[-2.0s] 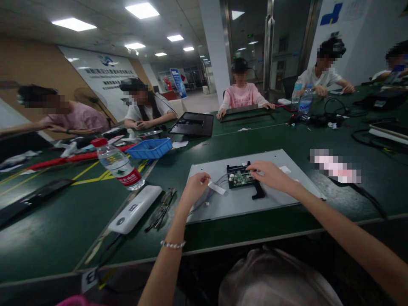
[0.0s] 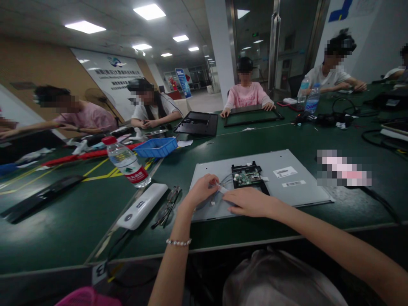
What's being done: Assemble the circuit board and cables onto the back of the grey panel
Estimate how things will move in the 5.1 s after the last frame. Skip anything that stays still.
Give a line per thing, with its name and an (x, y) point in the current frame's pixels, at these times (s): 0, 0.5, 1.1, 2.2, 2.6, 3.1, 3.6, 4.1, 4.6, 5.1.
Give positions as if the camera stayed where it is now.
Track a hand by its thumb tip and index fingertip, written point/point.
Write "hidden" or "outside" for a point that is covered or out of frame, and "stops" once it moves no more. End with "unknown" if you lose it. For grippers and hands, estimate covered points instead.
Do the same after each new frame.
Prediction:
white tape strip: (223, 190) (223, 191) (220, 187) (209, 184) (209, 187) hidden hidden hidden hidden hidden
left hand: (218, 187)/(219, 184) (216, 186)/(219, 184) (215, 177)/(215, 175) (205, 178)/(210, 176) (207, 178)/(211, 170) (209, 179)/(213, 170) (210, 179)/(213, 170) (211, 179)/(215, 171) (225, 177)/(226, 167) (245, 181)/(238, 159)
right hand: (230, 210)/(227, 205) (232, 208)/(233, 206) (235, 199)/(227, 197) (270, 174)/(266, 171) (266, 178)/(265, 178) (271, 172)/(270, 174) (252, 165)/(250, 161) (257, 159)/(253, 160) (262, 167)/(260, 165) (262, 166)/(261, 166)

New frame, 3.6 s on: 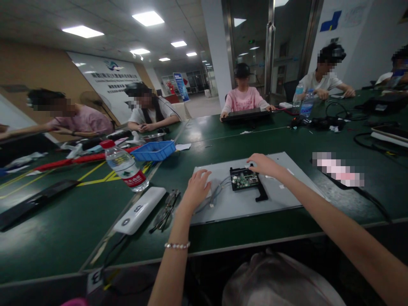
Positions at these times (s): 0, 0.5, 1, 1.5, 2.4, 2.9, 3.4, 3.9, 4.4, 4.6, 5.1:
left hand: (209, 182)/(212, 173) (210, 182)/(214, 174) (223, 180)/(224, 170) (243, 183)/(237, 162) (240, 189)/(234, 164) (239, 190)/(235, 163) (239, 190)/(234, 164) (241, 192)/(235, 162) (252, 188)/(254, 170) (254, 187)/(258, 175) (257, 186)/(261, 172)
right hand: (250, 168)/(248, 164) (255, 162)/(252, 163) (260, 169)/(258, 168) (260, 168)/(259, 168) (258, 163)/(257, 164) (237, 166)/(235, 167) (238, 169)/(235, 171) (250, 166)/(246, 164) (271, 176)/(267, 174) (271, 175)/(268, 175) (263, 175)/(261, 175)

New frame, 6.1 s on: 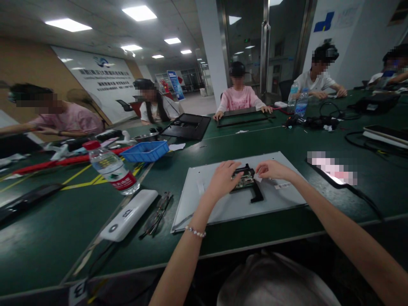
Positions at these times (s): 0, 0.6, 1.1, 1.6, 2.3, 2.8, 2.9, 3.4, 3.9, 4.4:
left hand: (241, 175)/(242, 166) (231, 169)/(231, 169) (240, 164)/(239, 167) (243, 165)/(242, 168) (251, 164)/(255, 163) (247, 164)/(249, 162) (244, 164)/(245, 161) (231, 172)/(232, 169) stops
right hand: (261, 177)/(256, 175) (266, 173)/(263, 170) (265, 173)/(263, 172) (263, 173)/(261, 170) (255, 165)/(252, 160) (257, 162)/(254, 162) (259, 162)/(255, 162) (256, 162)/(252, 162) (243, 166)/(241, 168) (245, 165)/(241, 165)

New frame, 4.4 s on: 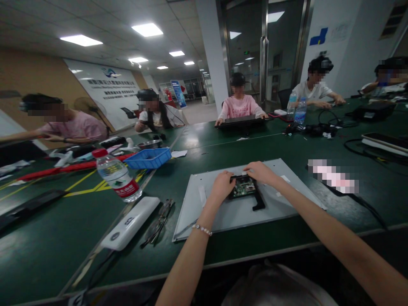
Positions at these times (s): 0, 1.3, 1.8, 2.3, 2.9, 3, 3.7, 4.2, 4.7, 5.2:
white tape strip: (203, 196) hidden (204, 198) (208, 194) (218, 195) (218, 196) (212, 192) (216, 197) stops
left hand: (234, 179)/(235, 175) (228, 174)/(230, 169) (206, 186)/(207, 182) (207, 183)/(208, 183) (213, 186)/(214, 183) (212, 183)/(213, 181) (211, 180)/(213, 180) (215, 198)/(217, 196) (214, 202)/(216, 197) (214, 203)/(215, 197)
right hand: (247, 172)/(243, 171) (267, 178)/(263, 175) (263, 179)/(259, 177) (263, 179)/(259, 177) (253, 182)/(246, 177) (248, 187)/(239, 181) (225, 199)/(222, 201) (223, 204)/(222, 205) (224, 205)/(224, 206) (224, 208)/(224, 208)

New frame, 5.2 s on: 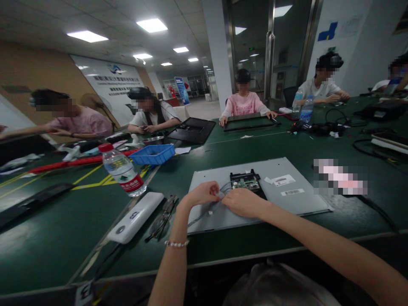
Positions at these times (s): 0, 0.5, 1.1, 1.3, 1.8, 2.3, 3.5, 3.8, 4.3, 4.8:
left hand: (218, 199)/(219, 194) (218, 199)/(219, 194) (218, 196)/(219, 193) (219, 192)/(220, 192) (217, 195)/(220, 193) (215, 192)/(215, 192) (209, 181)/(215, 180) (211, 181)/(214, 171) (220, 179)/(223, 169) (235, 186)/(237, 176)
right hand: (228, 205)/(227, 205) (228, 204)/(227, 205) (227, 200)/(227, 201) (226, 200)/(225, 200) (227, 203)/(226, 203) (228, 204)/(228, 205) (269, 179)/(262, 173) (270, 180)/(265, 180) (262, 171)/(259, 168) (250, 170)/(248, 172)

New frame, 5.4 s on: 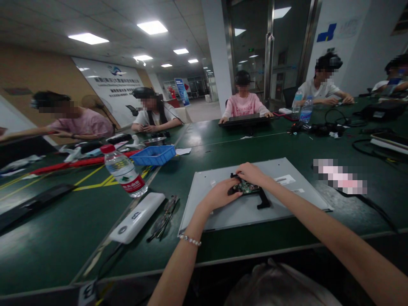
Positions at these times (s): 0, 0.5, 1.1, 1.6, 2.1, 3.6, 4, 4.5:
short white ribbon cable: (269, 181) (269, 181) (268, 181) (261, 181) (260, 182) (267, 183) stops
left hand: (241, 194)/(243, 184) (241, 194)/(244, 183) (241, 193)/(244, 182) (259, 186)/(261, 181) (258, 188)/(260, 184) (246, 182)/(248, 175) (216, 186)/(216, 177) (215, 178)/(216, 179)
right hand: (239, 174)/(236, 175) (267, 173)/(262, 169) (269, 178)/(268, 178) (260, 180)/(259, 180) (259, 181)/(259, 182) (270, 183)/(267, 183) (271, 180)/(270, 181) (268, 172)/(264, 171)

